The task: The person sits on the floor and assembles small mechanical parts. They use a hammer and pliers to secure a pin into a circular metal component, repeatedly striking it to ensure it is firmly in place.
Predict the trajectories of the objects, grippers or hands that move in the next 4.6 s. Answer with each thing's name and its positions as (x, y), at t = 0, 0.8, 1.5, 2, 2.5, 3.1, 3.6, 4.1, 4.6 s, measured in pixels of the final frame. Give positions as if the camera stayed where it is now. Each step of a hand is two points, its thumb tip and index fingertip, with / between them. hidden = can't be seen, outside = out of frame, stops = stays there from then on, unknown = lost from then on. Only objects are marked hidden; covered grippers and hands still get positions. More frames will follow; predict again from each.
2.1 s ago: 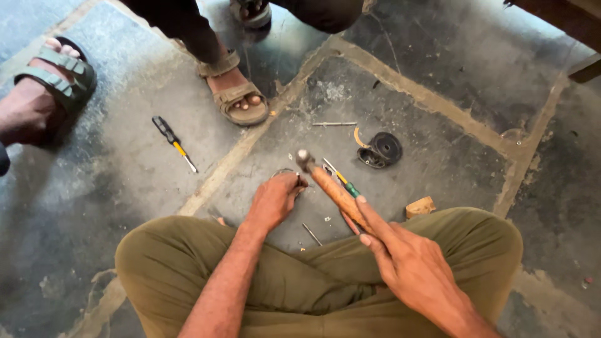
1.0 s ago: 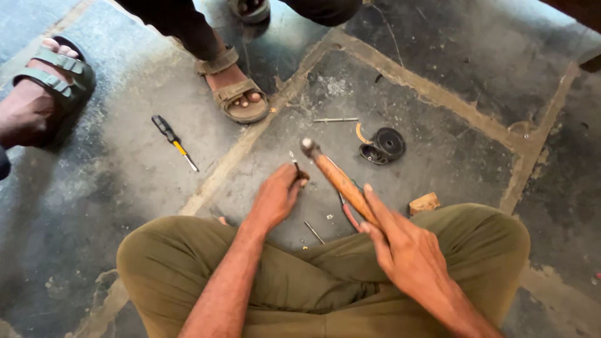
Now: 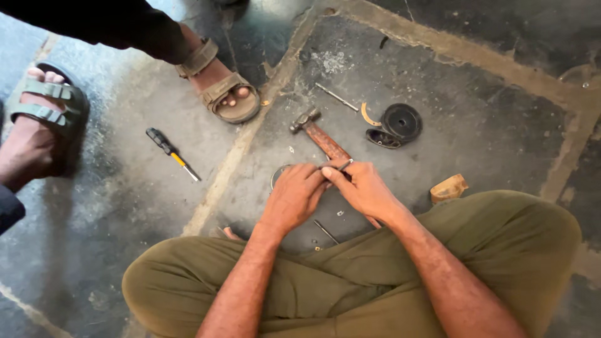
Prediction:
round metal horn body: (281, 177) (309, 180) (308, 180) (291, 172) (289, 169) (307, 188) (314, 196) stops
thin metal punch rod: (342, 166) (333, 159) (358, 164) (375, 168) (374, 166) (369, 157) (327, 167) (318, 163) (297, 163)
left hand: (325, 186)/(320, 169) (318, 200)/(302, 157) (321, 201)/(305, 159) (290, 176)/(288, 146) (286, 175)/(284, 144) (303, 207)/(307, 163) (315, 182)/(319, 159) (308, 173)/(313, 151) (311, 173)/(312, 166)
right hand: (327, 171)/(325, 160) (330, 163)/(329, 157) (330, 166)/(330, 166) (397, 130)/(362, 140) (399, 130)/(360, 141) (389, 134)/(354, 141) (331, 165)/(321, 163) (331, 172)/(329, 155) (345, 177)/(352, 159)

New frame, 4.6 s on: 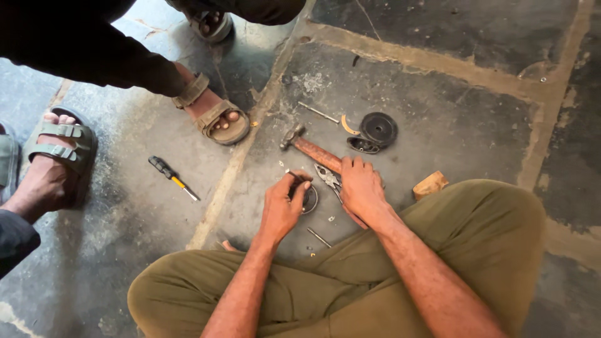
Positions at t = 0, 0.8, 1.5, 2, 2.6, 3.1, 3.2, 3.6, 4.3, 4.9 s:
ball-peen hammer with wooden handle: (322, 157) (384, 130) (315, 191) (332, 192) (341, 196) (329, 203) (328, 205) (324, 211) (345, 200) (323, 199)
thin metal punch rod: (293, 176) (301, 179) (308, 182) (297, 185) (303, 185) hidden hidden hidden (288, 188) (300, 190)
left hand: (306, 183)/(307, 177) (309, 187)/(309, 182) (311, 192)/(311, 186) (309, 189)/(309, 185) (310, 190)/(311, 183) (308, 194)/(314, 182) (308, 194)/(314, 181) (309, 193)/(313, 185) (297, 189)/(298, 183) (302, 193)/(302, 188)
right hand: (342, 186)/(346, 168) (373, 167)/(377, 154) (354, 223)/(356, 177) (366, 227)/(370, 178) (365, 235)/(369, 186) (355, 237)/(351, 191) (354, 239)/(349, 193) (350, 239)/(347, 194) (365, 236)/(368, 192) (346, 237)/(346, 192)

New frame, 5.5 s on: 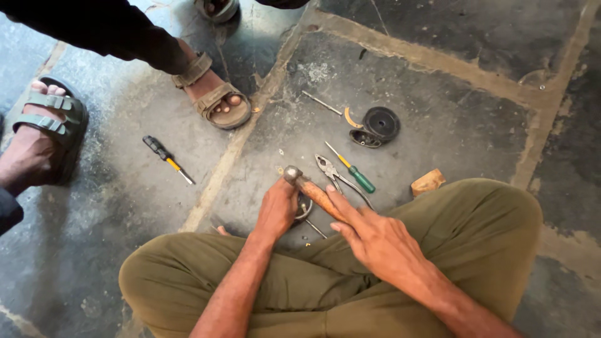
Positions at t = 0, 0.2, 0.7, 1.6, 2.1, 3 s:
ball-peen hammer with wooden handle: (317, 196) (323, 164) (320, 133) (339, 143) stops
round metal horn body: (302, 206) (302, 206) (296, 204) (307, 193) (302, 194) (300, 157)
thin metal punch rod: (297, 176) (297, 175) (287, 166) (297, 161) (284, 153) (263, 139)
left hand: (299, 184)/(302, 177) (299, 181)/(299, 178) (305, 194)/(281, 185) (310, 210)/(291, 177) (304, 206)/(288, 166) (291, 149)/(283, 150)
right hand: (334, 223)/(333, 179) (337, 198)/(340, 154) (333, 155)/(337, 129) (321, 180)/(319, 169) (317, 184)/(312, 177) (327, 170)/(317, 167)

